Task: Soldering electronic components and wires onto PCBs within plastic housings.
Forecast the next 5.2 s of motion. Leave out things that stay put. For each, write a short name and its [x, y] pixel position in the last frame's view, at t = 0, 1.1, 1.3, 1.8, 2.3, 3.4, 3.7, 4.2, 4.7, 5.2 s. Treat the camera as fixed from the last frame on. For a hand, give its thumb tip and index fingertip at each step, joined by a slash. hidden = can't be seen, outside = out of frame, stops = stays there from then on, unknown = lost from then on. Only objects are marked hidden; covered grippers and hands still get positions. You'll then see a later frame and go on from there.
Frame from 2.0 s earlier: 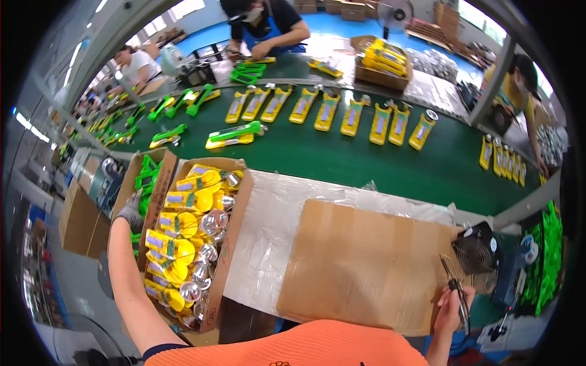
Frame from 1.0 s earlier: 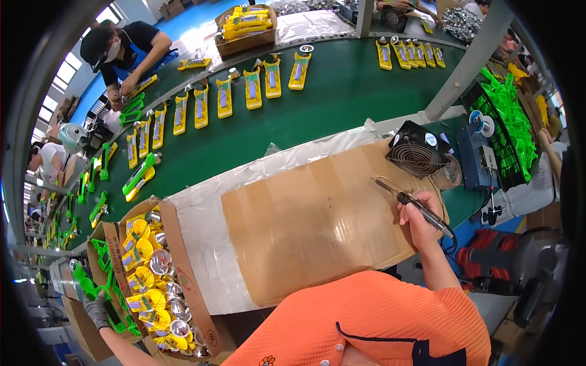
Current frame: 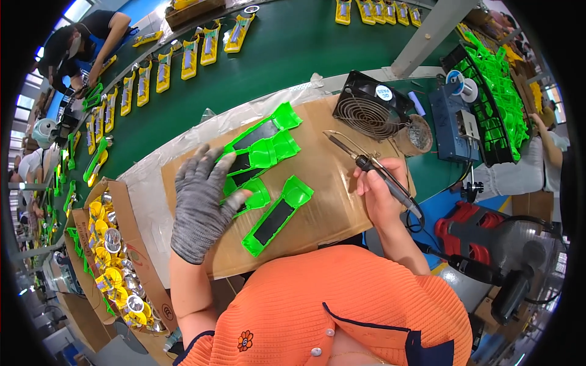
soldering iron: [378, 174] [373, 171] [370, 170] [378, 180] [362, 170] [369, 167] [376, 172] [381, 192] [346, 221] [341, 219]
green housing with black panel: [277, 216] [277, 216] [290, 223] [293, 213] [297, 202] [279, 193] stops
green housing with black panel: [240, 201] [239, 205] [267, 197] [270, 187] [263, 187] [256, 175] stops
green housing with black panel: [267, 151] [276, 140] [276, 140] [281, 131] [272, 126] stops
green housing with black panel: [260, 131] [260, 117] [260, 117] [263, 112] [248, 115] stops
yellow housing with circuit board and reflector: [190, 58] [190, 58] [190, 58] [190, 58] [190, 58] [140, 68] [232, 200] [254, 230] stops
left hand: [248, 196]/[234, 155] [250, 251]/[207, 193] [281, 248]/[248, 195] [287, 131]/[274, 98] [291, 227]/[293, 185] [147, 90]/[137, 83] [221, 243]/[204, 214] [244, 233]/[239, 213] [249, 230]/[249, 216] [251, 239]/[252, 231]
right hand: [370, 173]/[378, 165] [364, 169]/[371, 161] [361, 170]/[367, 162] [369, 178]/[375, 171] [354, 168]/[360, 160] [358, 166]/[365, 157] [368, 169]/[371, 162] [374, 191]/[379, 183] [339, 228]/[344, 212] [334, 225]/[338, 209]

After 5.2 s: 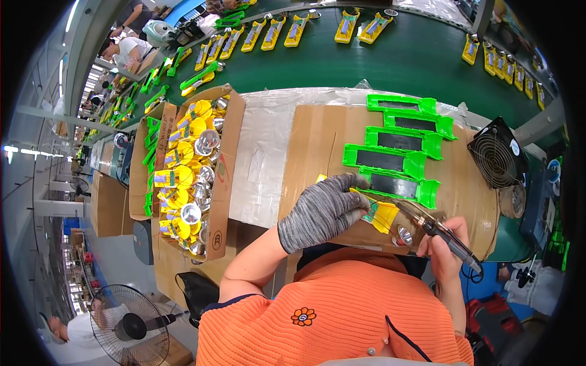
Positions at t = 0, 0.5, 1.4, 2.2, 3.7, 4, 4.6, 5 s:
soldering iron: [442, 236] [434, 235] [424, 236] [453, 233] [449, 211] stops
green housing with black panel: [397, 188] [397, 188] [397, 188] [397, 188] [399, 200] stops
yellow housing with circuit board and reflector: [368, 209] [357, 208] [356, 210] [355, 210] [351, 218] stops
left hand: [361, 213]/[366, 206] [356, 211]/[359, 204] [355, 211]/[362, 202] [354, 212]/[362, 203] [379, 188]/[383, 185] stops
right hand: [435, 238]/[443, 227] [426, 238]/[435, 229] [413, 234]/[422, 227] [447, 232]/[453, 226] [442, 209]/[448, 207] [437, 211]/[443, 209] stops

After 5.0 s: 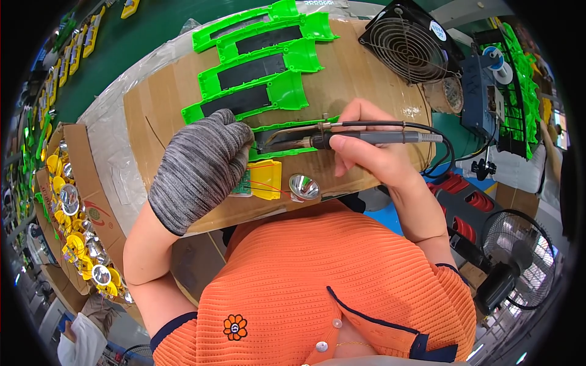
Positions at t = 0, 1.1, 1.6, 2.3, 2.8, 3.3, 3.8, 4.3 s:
soldering iron: [350, 140] [399, 142] [402, 147] [370, 152] [390, 148] [379, 145] [378, 146] [388, 140]
green housing with black panel: [288, 137] [298, 137] [311, 136] [279, 140] [283, 139] stops
right hand: [333, 141]/[342, 137] [395, 139]/[397, 131] [402, 143]/[402, 138] [373, 149]/[373, 139] [386, 144]/[389, 141] [367, 146]/[370, 140] [365, 146]/[368, 140] [383, 137]/[385, 132]

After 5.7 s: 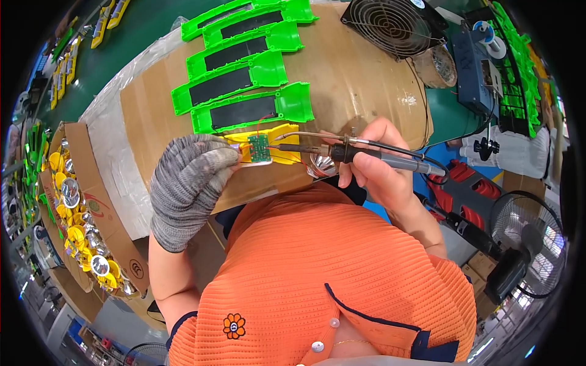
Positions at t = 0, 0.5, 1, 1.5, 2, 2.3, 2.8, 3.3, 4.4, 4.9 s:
soldering iron: [362, 156] [354, 160] [349, 160] [350, 157] [388, 110] [391, 103] [399, 104] [399, 105] [383, 150] [351, 150]
green housing with black panel: [251, 110] [251, 110] [251, 110] [251, 110] [251, 110] [254, 108] [240, 134] [128, 22] stops
yellow housing with circuit board and reflector: [255, 147] [256, 144] [255, 143] [256, 142] [257, 143] [253, 146] [251, 156] [144, 25] stops
yellow housing with circuit board and reflector: [118, 12] [118, 12] [118, 12] [118, 12] [118, 12] [118, 12] [118, 12] [118, 12] [240, 145] [247, 144]
left hand: [233, 168]/[237, 154] [235, 161]/[243, 152] [236, 159]/[243, 151] [237, 157]/[244, 150] [238, 160]/[243, 151] [217, 120]/[227, 91] [220, 175]/[221, 134] [146, 5]/outside [228, 161]/[233, 137] [239, 157]/[240, 147]
right hand: [358, 156]/[365, 147] [344, 160]/[354, 150] [338, 159]/[347, 151] [337, 159]/[346, 149] [384, 108]/[387, 104] [391, 102]/[395, 100] [401, 102]/[404, 101] [405, 103]/[406, 103] [386, 152]/[389, 135] [343, 152]/[349, 143]

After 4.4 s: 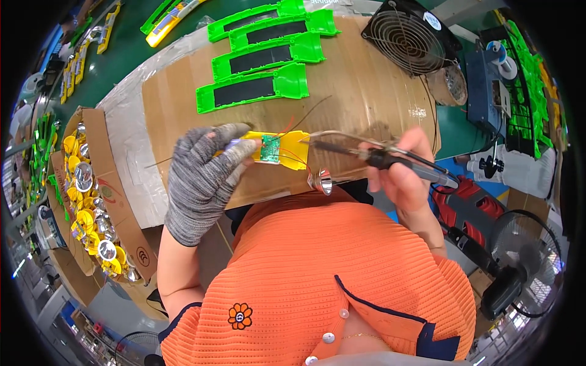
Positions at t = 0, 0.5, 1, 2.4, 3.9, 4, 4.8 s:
soldering iron: [392, 162] [362, 160] [353, 158] [370, 157] [384, 116] [382, 116] [366, 118]
green housing with black panel: [252, 89] [252, 89] [252, 89] [252, 89] [316, 109] stops
left hand: [247, 161]/[254, 139] [257, 158]/[260, 148] [257, 155]/[258, 146] [256, 155]/[257, 147] [268, 113]/[273, 107] [269, 114]/[275, 109] [269, 116]/[277, 109]
right hand: [394, 164]/[398, 149] [354, 161]/[361, 153] [338, 160]/[346, 152] [362, 156]/[370, 146] [377, 112]/[382, 106] [375, 114]/[380, 108] [351, 119]/[358, 117]

